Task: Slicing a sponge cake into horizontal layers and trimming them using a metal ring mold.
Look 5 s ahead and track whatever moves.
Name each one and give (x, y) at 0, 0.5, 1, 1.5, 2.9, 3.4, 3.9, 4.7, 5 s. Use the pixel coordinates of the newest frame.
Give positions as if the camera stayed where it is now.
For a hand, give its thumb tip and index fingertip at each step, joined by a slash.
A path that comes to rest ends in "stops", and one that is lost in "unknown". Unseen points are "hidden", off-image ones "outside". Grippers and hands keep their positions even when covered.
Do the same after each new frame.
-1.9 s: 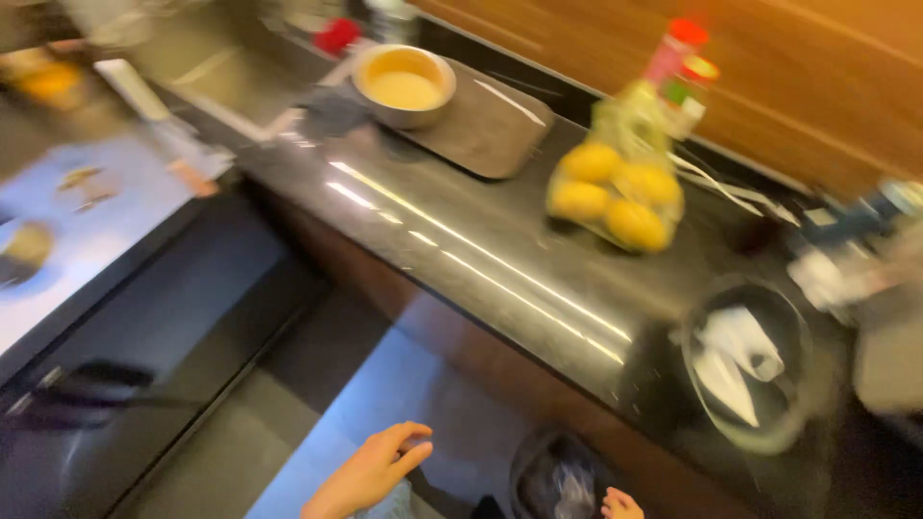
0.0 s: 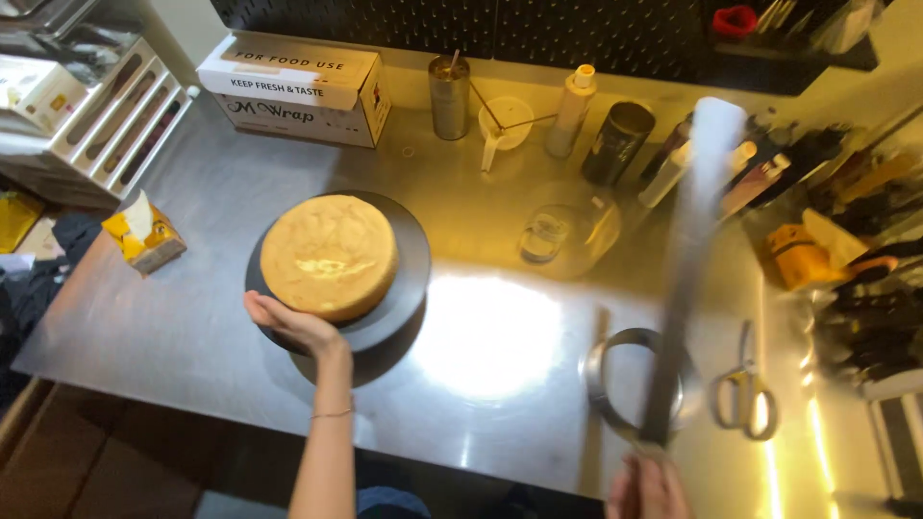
long cake knife with wooden handle: hidden (415, 320) (374, 318) (368, 323) (338, 350) (351, 341) (334, 368) (336, 386) (335, 335)
round sponge cake: (329, 257) (305, 239) (321, 252) (326, 257) (328, 250) (324, 252) stops
left hand: (260, 304)/(249, 294) (263, 269)/(262, 235) (330, 277)/(358, 247) (338, 277)/(361, 247) (358, 260)/(360, 223) (341, 270)/(362, 232) (349, 260)/(361, 219) (345, 248)/(346, 210) (338, 262)/(354, 226)

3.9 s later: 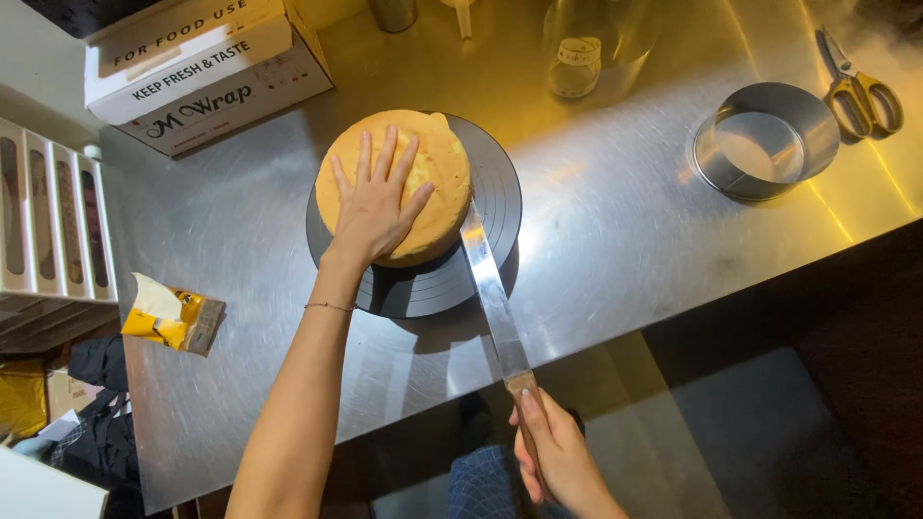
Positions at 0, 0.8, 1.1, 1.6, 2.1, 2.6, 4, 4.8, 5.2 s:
long cake knife with wooden handle: (493, 300) (499, 320) (472, 269) (475, 307) (468, 329) (442, 272) (435, 294) (453, 333) (434, 326)
round sponge cake: (394, 186) (393, 191) (389, 190) (386, 194) (386, 197) (388, 203) (393, 207) stops
left hand: (430, 188)/(411, 137) (418, 177)/(387, 139) (419, 198)/(408, 150) (417, 190)/(391, 148) (414, 180)/(373, 150) (402, 198)/(385, 160) (344, 226)/(326, 210) (343, 243)/(314, 240) (334, 215)/(328, 188)
right hand: (526, 387)/(512, 415) (556, 415)/(531, 447) (508, 329)/(489, 365) (518, 386)/(503, 419) (519, 424)/(502, 456) (474, 320)/(463, 349) (472, 348)/(459, 379) (506, 414)/(492, 443) (472, 407)/(457, 433)

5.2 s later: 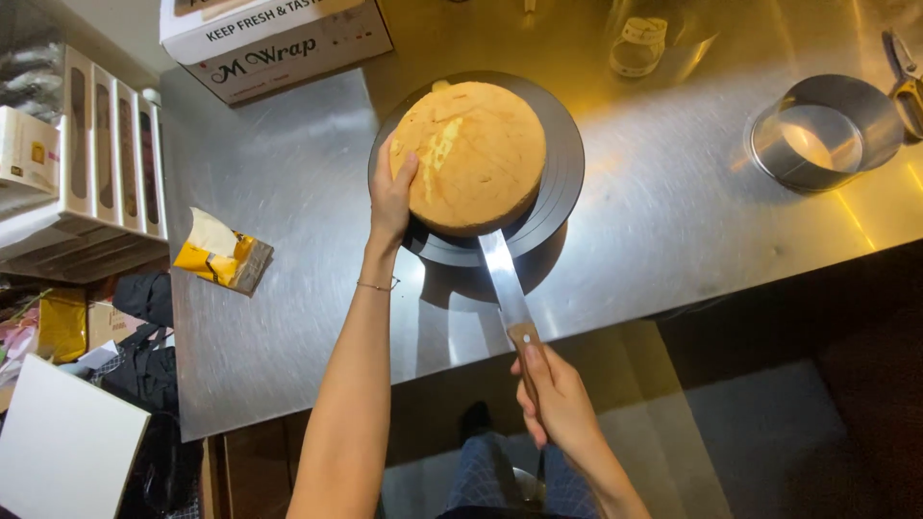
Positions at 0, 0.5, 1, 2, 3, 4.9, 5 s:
long cake knife with wooden handle: (500, 270) (496, 292) (485, 254) (477, 256) (461, 256) outside outside
left hand: (412, 156)/(406, 132) (411, 170)/(390, 149) (415, 163)/(408, 142) (407, 169)/(401, 145) (403, 149)/(390, 135) unknown
right hand: (533, 348)/(513, 374) (523, 387)/(503, 404) (497, 298)/(480, 328) (486, 314)/(467, 342) (474, 330)/(451, 352) outside outside

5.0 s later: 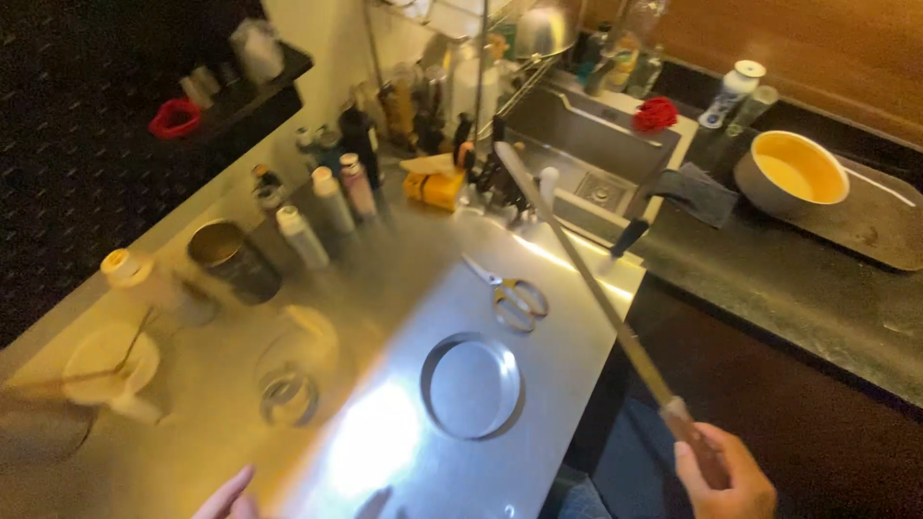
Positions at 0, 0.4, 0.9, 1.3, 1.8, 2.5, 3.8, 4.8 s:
long cake knife with wooden handle: (606, 306) (716, 209) (666, 216) (692, 179) (675, 130) (610, 150) (592, 142) (696, 196)
right hand: (680, 449)/(697, 428) (777, 271)/(793, 254) (735, 236)/(750, 225) (737, 205)/(749, 196) (708, 148)/(716, 142) (659, 145)/(663, 136) (631, 147)/(633, 136) (775, 209)/(777, 192)

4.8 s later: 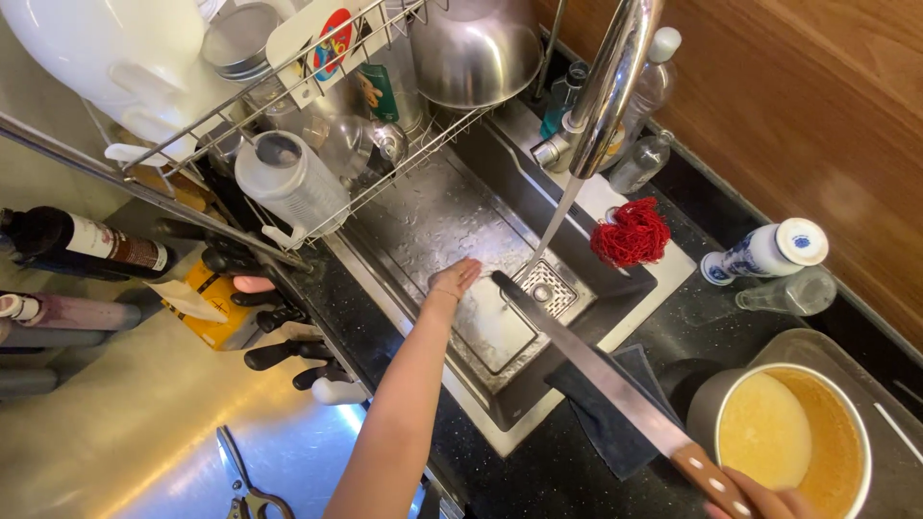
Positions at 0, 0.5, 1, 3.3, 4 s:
long cake knife with wooden handle: (620, 392) (573, 311) (516, 283) outside outside
beige paper towel: (187, 300) (187, 300) (187, 300) (74, 262) (198, 277)
left hand: (477, 260)/(478, 258) (515, 271)/(521, 276) (532, 285)/(534, 288) (37, 268)/(29, 260) (231, 305)/(155, 280)
right hand: (712, 491)/(733, 462) (609, 375)/(629, 358) (553, 347)/(568, 327) outside outside

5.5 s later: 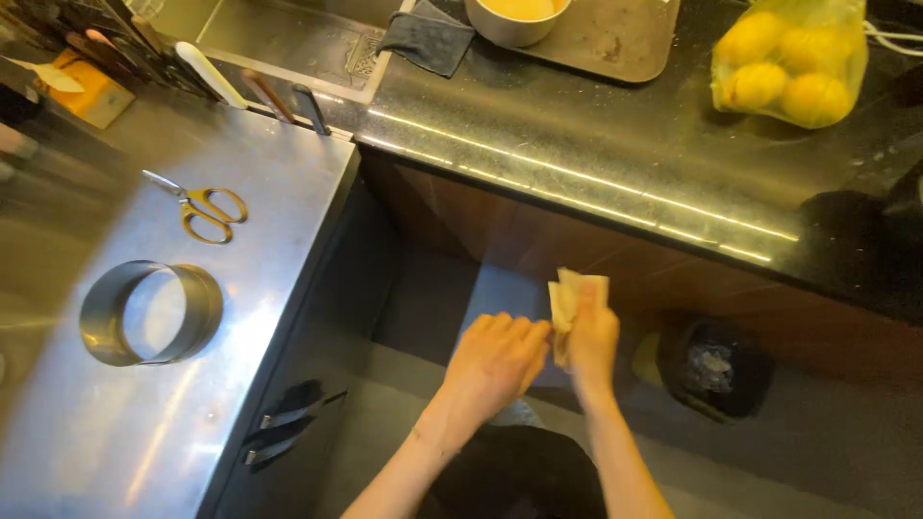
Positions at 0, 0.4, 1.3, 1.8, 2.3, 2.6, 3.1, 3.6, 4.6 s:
thin browned sponge cake layer: hidden hidden hidden hidden hidden hidden hidden outside (61, 432)
beige paper towel: (574, 306) (526, 339) (882, 408) (763, 367) hidden hidden hidden hidden hidden
left hand: (540, 352)/(540, 325) (544, 326)/(532, 255) (858, 407)/(853, 401) outside unknown
right hand: (583, 291)/(562, 314) (539, 349)/(529, 302) (920, 419)/(916, 399) (765, 353)/(759, 346) outside outside outside outside (94, 381)/(98, 365)

